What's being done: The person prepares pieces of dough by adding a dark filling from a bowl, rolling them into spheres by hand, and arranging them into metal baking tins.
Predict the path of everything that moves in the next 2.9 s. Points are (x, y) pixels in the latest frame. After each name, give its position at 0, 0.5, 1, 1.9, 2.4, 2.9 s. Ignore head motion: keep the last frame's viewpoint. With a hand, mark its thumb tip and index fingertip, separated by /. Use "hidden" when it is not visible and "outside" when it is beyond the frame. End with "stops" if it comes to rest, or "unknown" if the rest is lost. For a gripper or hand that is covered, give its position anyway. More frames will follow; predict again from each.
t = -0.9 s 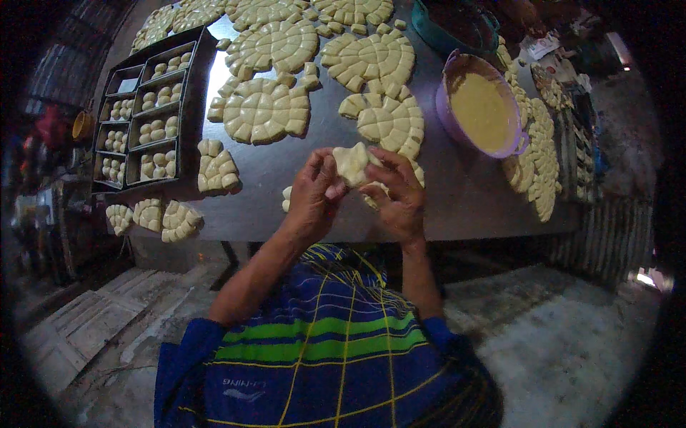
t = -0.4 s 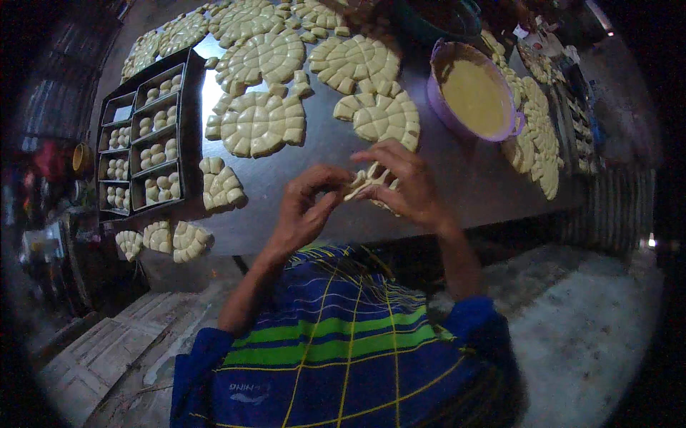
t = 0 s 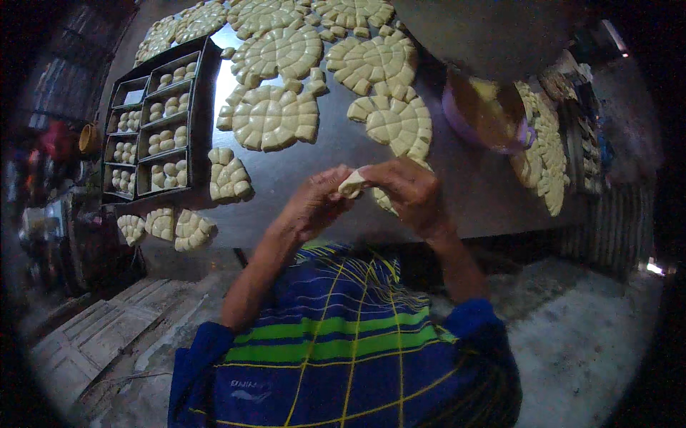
small pale dough piece: (353, 183) (349, 178) (346, 180) (336, 186) (329, 198) (326, 202)
left hand: (342, 169)/(356, 172) (343, 185)/(344, 167) (336, 177)/(343, 171) (338, 184)/(327, 154) (281, 174)/(278, 138) (249, 190)/(248, 168)
right hand: (377, 182)/(365, 168) (354, 187)/(360, 169) (354, 194)/(352, 180) (348, 188)/(350, 180) (341, 201)/(335, 189) (349, 185)/(344, 168)

